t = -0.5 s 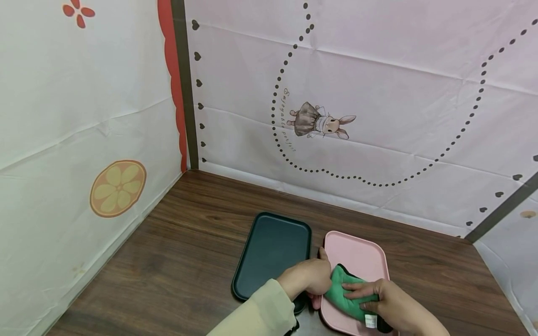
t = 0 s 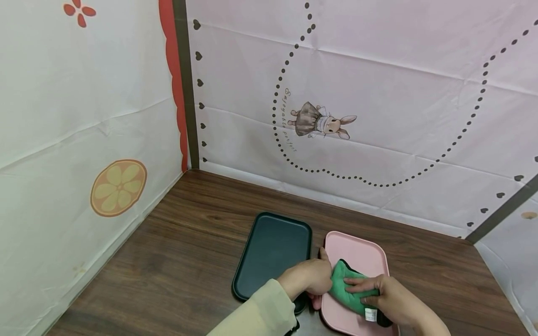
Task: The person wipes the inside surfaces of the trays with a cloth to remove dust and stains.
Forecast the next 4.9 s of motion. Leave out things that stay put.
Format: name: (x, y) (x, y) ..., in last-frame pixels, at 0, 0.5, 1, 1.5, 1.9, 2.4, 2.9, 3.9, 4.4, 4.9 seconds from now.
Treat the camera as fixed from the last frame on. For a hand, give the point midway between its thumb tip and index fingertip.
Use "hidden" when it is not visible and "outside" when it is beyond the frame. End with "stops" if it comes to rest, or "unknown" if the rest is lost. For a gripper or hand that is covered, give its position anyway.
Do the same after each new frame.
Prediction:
green cloth: (353, 290) (353, 284) (352, 278) (351, 273) (351, 270) (350, 265) (350, 263) (349, 260) (350, 260) (356, 257)
right hand: (339, 295) (339, 290) (339, 284) (337, 279) (337, 276) (337, 272) (336, 268) (335, 265) (336, 263) (343, 260)

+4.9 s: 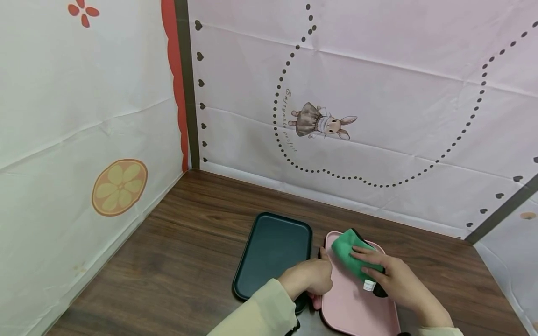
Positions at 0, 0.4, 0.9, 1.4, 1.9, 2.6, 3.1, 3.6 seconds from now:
green cloth: (356, 257) (370, 256) (388, 260) (409, 266) (418, 270) (417, 274) stops
right hand: (343, 260) (356, 256) (374, 255) (397, 256) (405, 262) (404, 266) (398, 270) (398, 270)

